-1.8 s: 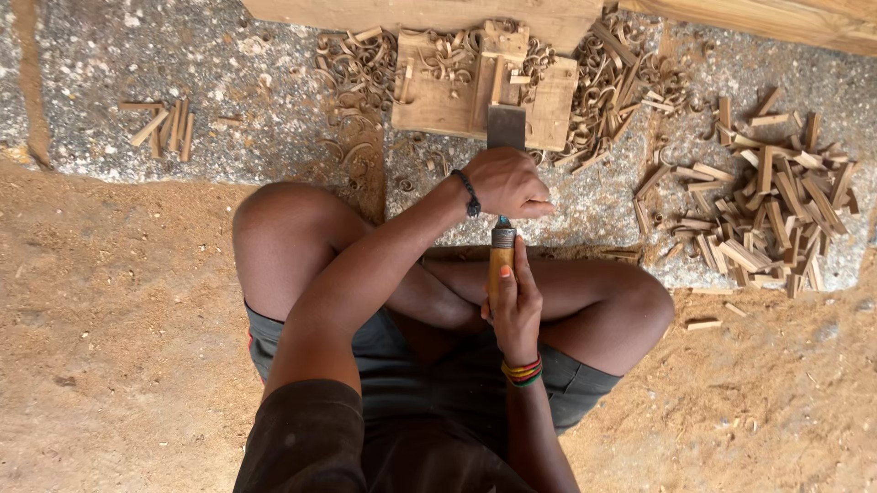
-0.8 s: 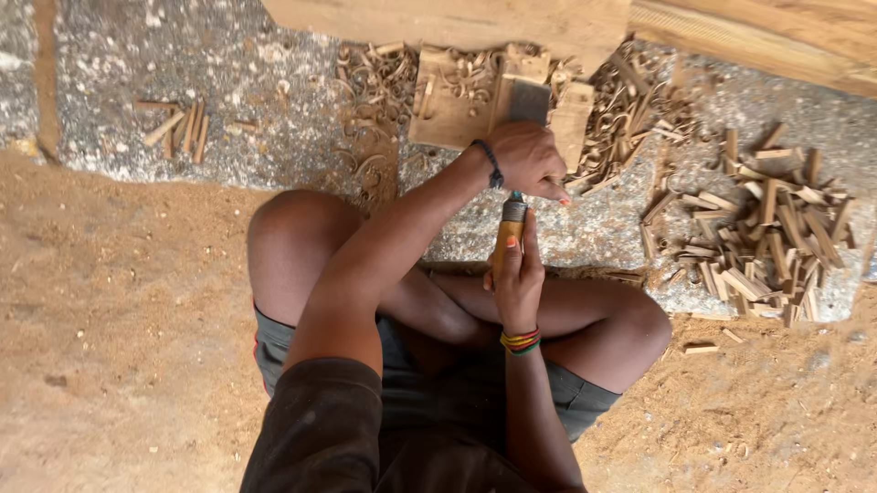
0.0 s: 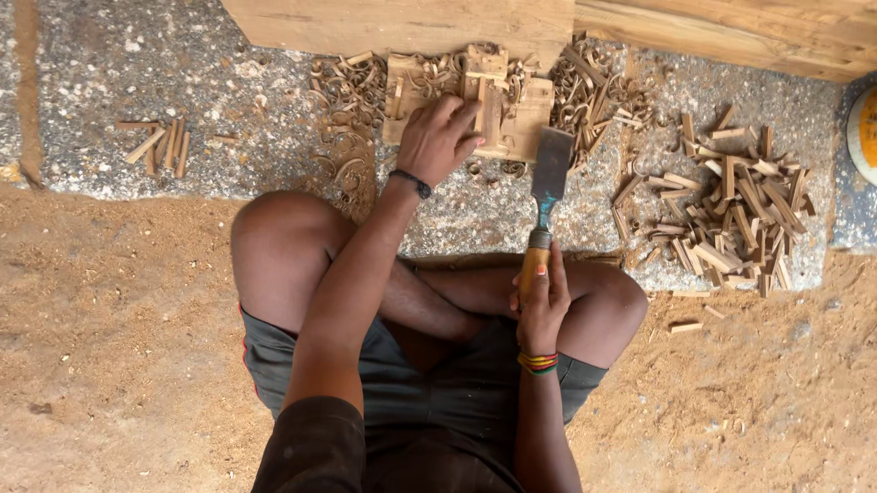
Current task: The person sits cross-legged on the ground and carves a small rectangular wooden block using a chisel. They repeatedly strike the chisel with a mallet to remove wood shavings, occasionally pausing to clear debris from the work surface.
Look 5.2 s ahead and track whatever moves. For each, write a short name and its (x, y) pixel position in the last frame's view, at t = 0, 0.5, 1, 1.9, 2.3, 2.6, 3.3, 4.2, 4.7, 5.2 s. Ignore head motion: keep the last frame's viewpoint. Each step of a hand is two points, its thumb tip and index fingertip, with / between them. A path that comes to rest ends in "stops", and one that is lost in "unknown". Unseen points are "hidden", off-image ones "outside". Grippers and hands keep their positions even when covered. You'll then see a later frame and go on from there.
wide chisel with wooden handle: (543, 216) (543, 218) (529, 221) (503, 228) (500, 227) (496, 219) (485, 177) (506, 226) stops
small pale wooden strip: (481, 105) (483, 106) (477, 102) (460, 90) stops
left hand: (482, 139)/(477, 102) (478, 139)/(468, 107) (498, 153)/(486, 81) (555, 230)/(515, 227) (552, 227)/(510, 222) (546, 218)/(509, 216) (539, 189)/(502, 176) (559, 225)/(534, 223) (556, 219)/(534, 218) (552, 210)/(520, 211)
right hand: (543, 266)/(554, 239) (544, 265)/(552, 243) (536, 272)/(544, 244) (519, 280)/(522, 252) (513, 276)/(518, 249) (501, 267)/(510, 240) (485, 229)/(495, 197) (523, 277)/(522, 249) (523, 273)/(522, 245) (504, 273)/(515, 245)

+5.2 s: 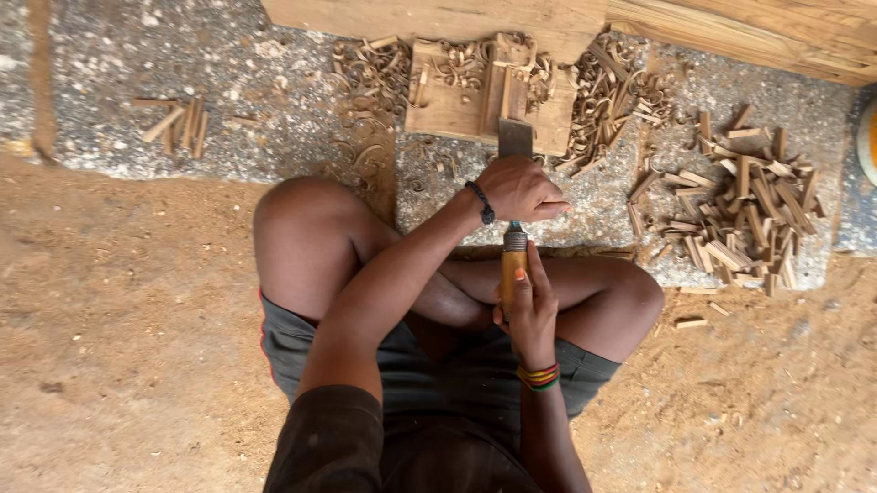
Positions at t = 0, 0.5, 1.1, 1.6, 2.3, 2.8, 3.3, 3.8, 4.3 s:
wide chisel with wooden handle: (515, 219) (513, 206) (509, 181) (508, 156) (558, 203) (547, 208) (543, 215) (521, 224) (526, 220)
small pale wooden strip: (506, 95) (506, 95) (506, 95) (510, 101) (516, 110) (513, 102) (512, 101) (495, 95) (495, 95)
left hand: (565, 209)/(531, 209) (566, 196)/(546, 197) (560, 175)/(533, 173) (563, 163)/(526, 155) (501, 132)/(492, 99) (495, 134)/(490, 102) (500, 139)/(490, 80) (575, 235)/(557, 210) (563, 195)/(556, 179)
right hand: (521, 270)/(530, 242) (516, 257)/(528, 228) (511, 228)/(522, 201) (508, 207)/(518, 179) (555, 253)/(561, 227) (550, 258)/(556, 235) (550, 270)/(556, 241) (537, 278)/(538, 250) (543, 277)/(542, 248)

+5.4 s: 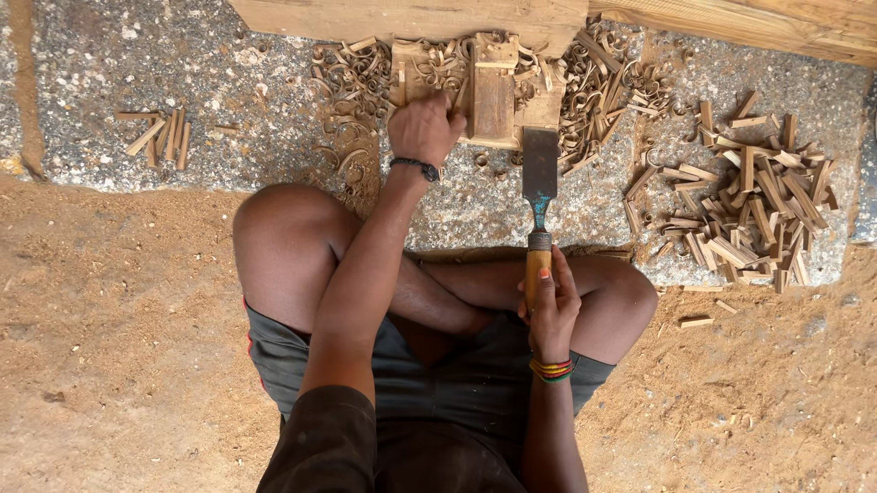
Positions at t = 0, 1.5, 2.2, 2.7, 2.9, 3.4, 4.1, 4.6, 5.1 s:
wide chisel with wooden handle: (540, 219) (520, 221) (502, 220) (506, 208) (506, 197) (512, 175) (583, 209) (559, 228) (548, 243)
small pale wooden strip: (459, 99) (487, 88) (487, 88) (487, 88) (487, 88) (495, 89) (504, 91) (307, 125) (131, 156)
left hand: (456, 108)/(441, 106) (573, 220)/(570, 192) (557, 229)/(512, 213) (561, 215)/(519, 201) (561, 203)/(518, 191) (569, 185)/(524, 168) (509, 120)/(481, 84) (394, 70)/(398, 71) (119, 154)/(118, 158)
right hand: (544, 269)/(552, 245) (534, 275)/(533, 249) (516, 274)/(518, 247) (512, 259)/(515, 236) (513, 247)/(515, 225) (517, 228)/(519, 203) (577, 263)/(583, 239) (560, 278)/(564, 257) (545, 289)/(550, 274)

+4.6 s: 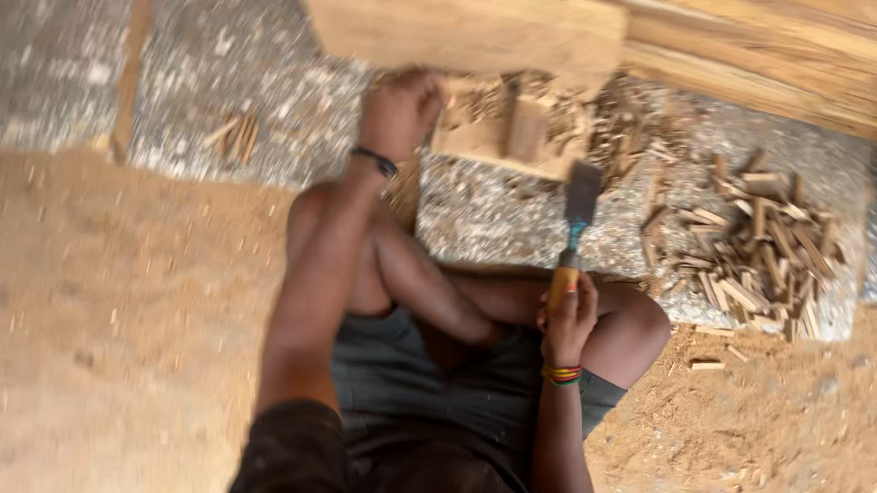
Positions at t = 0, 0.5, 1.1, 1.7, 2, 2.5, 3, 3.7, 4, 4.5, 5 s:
wide chisel with wooden handle: (573, 240) (563, 256) (565, 253) (586, 266) (595, 282) (588, 252) (581, 253) (566, 235) (570, 236) (572, 231) (573, 228)
small pale wooden strip: (357, 135) (218, 151) (211, 149) stops
left hand: (436, 89)/(439, 90) (200, 148)/(197, 153) (267, 159)/(263, 150) (602, 266)/(606, 253) (632, 283)/(644, 265) (575, 345)/(586, 323) (580, 372)/(592, 350) (701, 469)/(719, 453) (729, 491)/(745, 480) outside/(765, 486) (741, 487)/(759, 477)
right hand: (573, 285)/(577, 268) (558, 298)/(564, 287) (547, 294)/(553, 284) (565, 303)/(590, 291) (571, 317)/(593, 303) (566, 296)/(578, 285) (556, 295)/(572, 286) (545, 281)/(550, 270) (546, 279)/(553, 269) (553, 275)/(562, 267) (551, 271)/(561, 261)

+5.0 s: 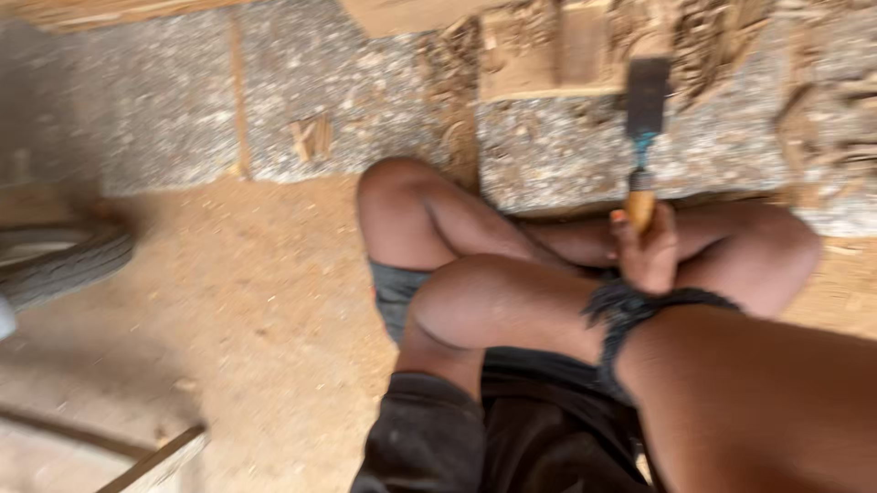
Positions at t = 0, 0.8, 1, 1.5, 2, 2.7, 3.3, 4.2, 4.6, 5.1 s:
wide chisel with wooden handle: (641, 155) (660, 166) (649, 163) (661, 159) (641, 167) (626, 171) stops
small rectangular wooden block: hidden hidden hidden (868, 76) (772, 106) (572, 76) (579, 67) (582, 62) (587, 65) (580, 63)
left hand: (825, 474)/(868, 464) outside outside outside (772, 104)/(805, 78) (561, 81)/(579, 76) (573, 68)/(581, 32) (583, 94)/(582, 67) stops
right hand: (616, 212)/(634, 198) (634, 222)/(672, 200) (633, 227)/(666, 199) (634, 229)/(653, 216) (614, 221)/(647, 201) (598, 226)/(628, 211) stops

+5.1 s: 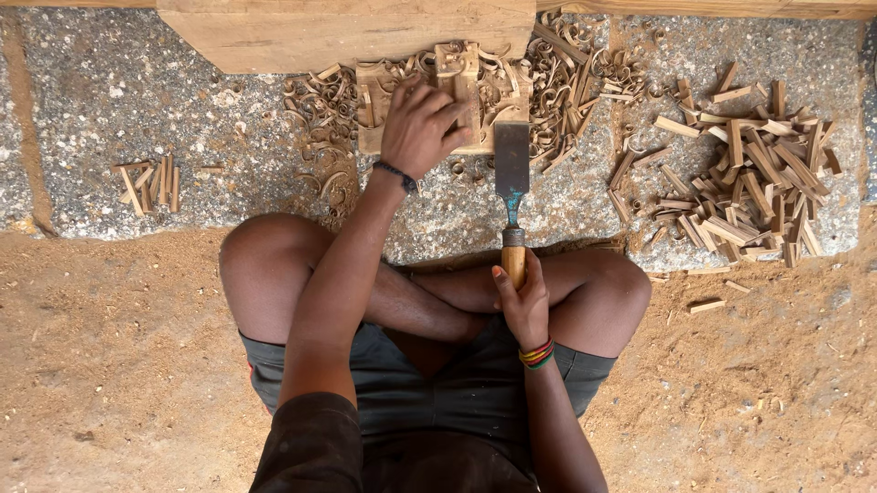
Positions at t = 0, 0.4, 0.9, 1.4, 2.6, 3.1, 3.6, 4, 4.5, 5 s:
wide chisel with wooden handle: (513, 214) (512, 213) (516, 219) (500, 229) (484, 222) (481, 209) (480, 177) (479, 185) (493, 233) (491, 225)
left hand: (468, 132)/(462, 108) (458, 133)/(455, 106) (466, 142)/(449, 69) (556, 243)/(545, 223) (536, 221)/(514, 221) (534, 209)/(506, 211) (532, 175)/(502, 174) (540, 187)/(511, 182) (546, 231)/(527, 226) (545, 219)/(522, 220)
right hand: (498, 268)/(520, 247) (497, 268)/(519, 246) (507, 272)/(525, 249) (508, 289)/(520, 254) (485, 277)/(500, 244) (476, 259)/(494, 228) (478, 232)/(493, 198) (479, 239)/(494, 206) (504, 288)/(512, 253) (502, 277)/(510, 244)

